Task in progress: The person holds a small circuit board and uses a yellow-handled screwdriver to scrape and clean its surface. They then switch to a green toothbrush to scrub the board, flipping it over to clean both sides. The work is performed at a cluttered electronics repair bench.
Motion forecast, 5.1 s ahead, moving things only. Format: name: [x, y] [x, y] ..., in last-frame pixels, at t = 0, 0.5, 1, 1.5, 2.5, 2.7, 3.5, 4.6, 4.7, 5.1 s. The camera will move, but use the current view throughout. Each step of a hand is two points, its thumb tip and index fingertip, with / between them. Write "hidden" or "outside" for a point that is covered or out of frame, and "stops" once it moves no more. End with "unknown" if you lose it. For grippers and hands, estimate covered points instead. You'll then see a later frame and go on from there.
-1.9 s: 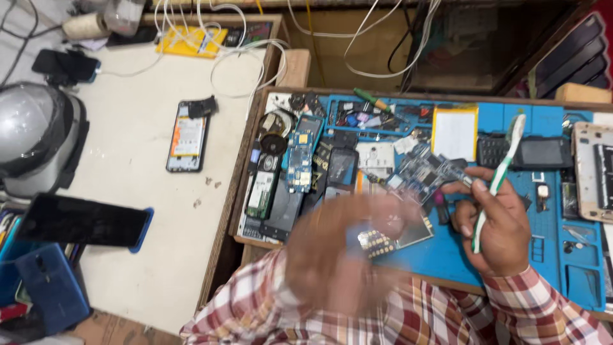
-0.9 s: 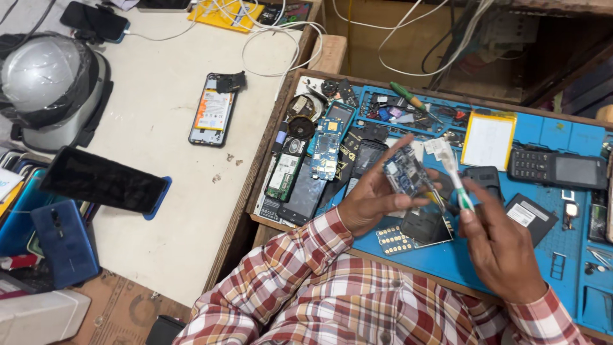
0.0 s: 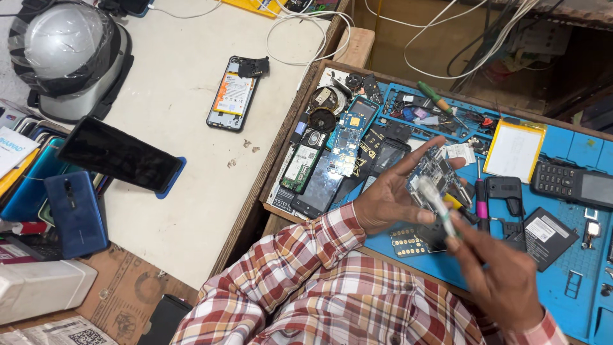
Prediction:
small blue L-shaped circuit board: [436, 176] [433, 179] [435, 184] [441, 185] [434, 192] [427, 178] [418, 172] [417, 174] [419, 172] [424, 179]
green and white toothbrush: [450, 230] [452, 226] [457, 220] [447, 229] [475, 211] [458, 234] [481, 214] [472, 227] [442, 242] [453, 222]
left hand: [430, 219]/[439, 142] [428, 213]/[436, 142] [422, 204]/[451, 153] [430, 213]/[450, 151] [440, 238]/[449, 154] [433, 219]/[435, 140] [426, 207]/[428, 138] [412, 212]/[436, 143] [417, 214]/[436, 142] [421, 224]/[439, 150]
right hand: [458, 236]/[464, 209] [458, 233]/[463, 206] [462, 228]/[468, 201] [456, 236]/[460, 208] [474, 226]/[477, 198] [463, 244]/[462, 214] [478, 233]/[480, 201] [469, 242]/[469, 212] [449, 252]/[449, 223] [457, 246]/[459, 216]

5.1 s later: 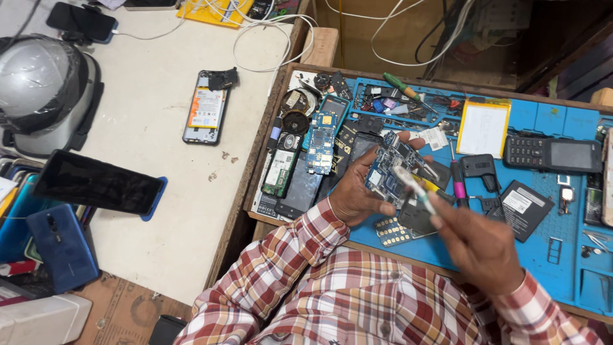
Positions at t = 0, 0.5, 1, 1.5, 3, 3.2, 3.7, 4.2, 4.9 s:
green and white toothbrush: [429, 206] [432, 222] [445, 208] [433, 216] [449, 216] [472, 205] [445, 240] [468, 210] [466, 208]
left hand: [395, 212]/[406, 137] [390, 201]/[401, 135] [400, 207]/[405, 138] [403, 210]/[406, 137] [353, 170]/[408, 159] [355, 176]/[414, 171] [351, 171]/[411, 170] [354, 165]/[410, 169] [357, 163]/[411, 169]
right hand: [435, 229]/[433, 200] [436, 236]/[434, 209] [446, 224]/[441, 196] [439, 235]/[434, 208] [460, 231]/[455, 203] [477, 220]/[472, 190] [463, 251]/[444, 227] [474, 229]/[471, 200] [479, 229]/[473, 200]

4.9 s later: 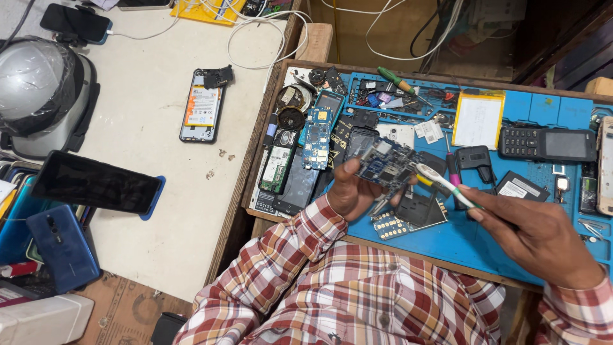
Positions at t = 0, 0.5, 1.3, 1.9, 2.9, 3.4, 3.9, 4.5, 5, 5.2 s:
small blue L-shaped circuit board: [387, 165] [367, 136] [384, 160] [401, 178] [368, 135] [368, 135] [369, 140] [385, 164] stops
green and white toothbrush: [463, 198] [465, 188] [470, 161] [462, 166] [446, 172] [444, 174] [470, 162] [464, 186] [469, 189] [455, 185]
left hand: [352, 156]/[407, 161] [347, 155]/[384, 121] [375, 193]/[402, 132] [394, 220]/[418, 150] [369, 158]/[377, 118] [363, 155]/[378, 121] [349, 161]/[386, 126] [343, 157]/[404, 156] stops
right hand: [475, 219]/[469, 189] [465, 208]/[461, 175] [461, 189]/[457, 174] [444, 197]/[447, 184] [457, 198]/[453, 172] [463, 202]/[451, 176] [494, 189]/[483, 166] [474, 204]/[473, 178] [481, 209]/[476, 183] [472, 210]/[465, 187]

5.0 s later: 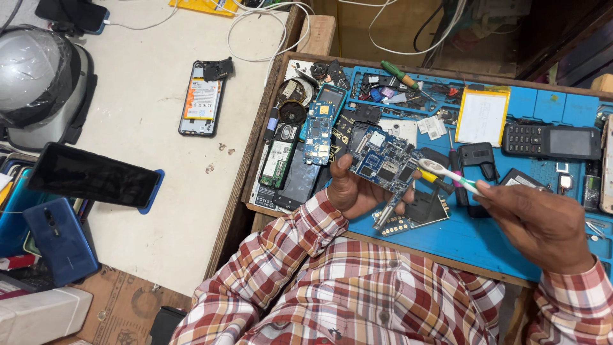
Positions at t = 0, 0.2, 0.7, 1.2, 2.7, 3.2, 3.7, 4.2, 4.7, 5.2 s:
small blue L-shaped circuit board: [385, 161] [386, 160] [402, 162] [409, 167] [421, 154] [416, 145] [419, 149] [415, 147] [439, 177] [432, 180]
green and white toothbrush: [470, 186] [456, 182] [430, 193] [440, 190] [467, 162] [478, 165] [440, 168] [468, 156] [463, 161] [458, 173]
left hand: [342, 153]/[405, 154] [345, 152]/[407, 156] [364, 156]/[417, 165] [381, 178]/[416, 169] [396, 155]/[394, 137] [388, 148]/[390, 128] [394, 154]/[392, 140] [394, 160]/[389, 142] [424, 219]/[424, 193] [429, 219]/[430, 198]
right hand: [482, 207]/[478, 180] [473, 207]/[467, 185] [457, 211]/[442, 194] [458, 204]/[451, 190] [464, 191]/[458, 173] [478, 188]/[487, 160] [457, 191]/[448, 168] [474, 177]/[481, 151] [448, 197]/[451, 178] [453, 212]/[451, 203]

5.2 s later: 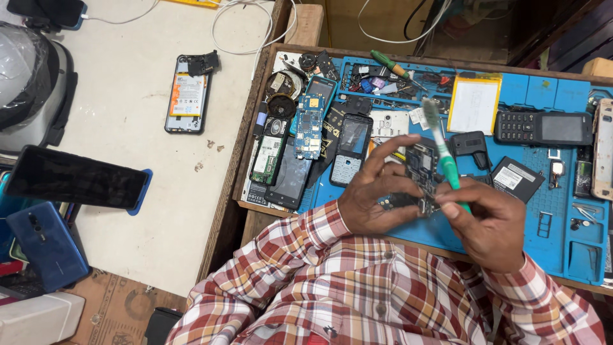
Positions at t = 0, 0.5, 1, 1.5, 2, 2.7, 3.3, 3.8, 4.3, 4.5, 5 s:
small blue L-shaped circuit board: [421, 172] [418, 177] [424, 180] [433, 185] [425, 182] [368, 144] [398, 182] [435, 158] [434, 164] stops
green and white toothbrush: [447, 165] [439, 170] [455, 160] [456, 155] [467, 147] [426, 166] [449, 149] [486, 143] [466, 154] [464, 153] [471, 149]
left hand: [419, 213]/[419, 191] [417, 209]/[417, 184] [421, 211]/[422, 188] [423, 212]/[429, 195] [421, 217]/[420, 172] [328, 116]/[387, 116] [375, 145]/[407, 165] [348, 136]/[383, 150] [365, 137]/[381, 152] stops
right hand: [443, 204]/[441, 195] [436, 213]/[433, 205] [448, 201]/[446, 196] [458, 196]/[450, 190] [470, 188]/[455, 176] [408, 201]/[414, 186] [424, 196]/[429, 171] [463, 169]/[463, 180] [460, 176]/[452, 183] [456, 177]/[450, 184] [454, 181]/[454, 181]

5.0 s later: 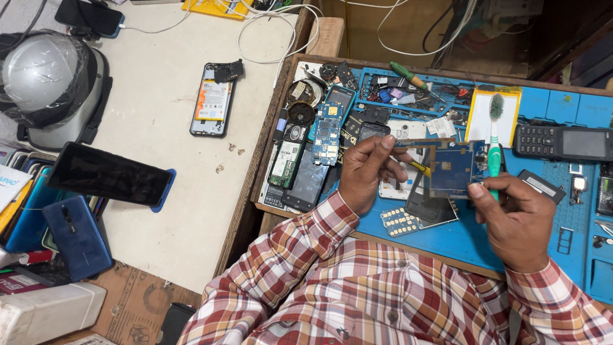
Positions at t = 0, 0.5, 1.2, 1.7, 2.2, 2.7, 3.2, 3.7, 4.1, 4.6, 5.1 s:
small blue L-shaped circuit board: [453, 170] [458, 171] [451, 168] [454, 163] [460, 160] [460, 170] [423, 218] [417, 216] [460, 182] [471, 178] [468, 180]
green and white toothbrush: [494, 157] [490, 159] [483, 168] [490, 161] [490, 162] [515, 159] [480, 167] [455, 188] [500, 169] stops
left hand: [386, 140]/[400, 153] [388, 145]/[402, 158] [382, 140]/[392, 153] [383, 143]/[392, 156] [384, 144]/[398, 154] [386, 145]/[407, 146] [388, 140]/[401, 131] [337, 121]/[383, 122] [414, 175]/[426, 154] [434, 202]/[447, 196] [427, 208]/[439, 202]
right hand: [475, 188]/[475, 189] [482, 186]/[477, 189] [492, 190]/[473, 194] [479, 193]/[475, 187] [488, 183]/[474, 187] [484, 196]/[485, 184] [465, 202]/[463, 190] [450, 221]/[449, 214] [501, 185]/[495, 193] [509, 181]/[502, 189] [505, 182]/[498, 187]

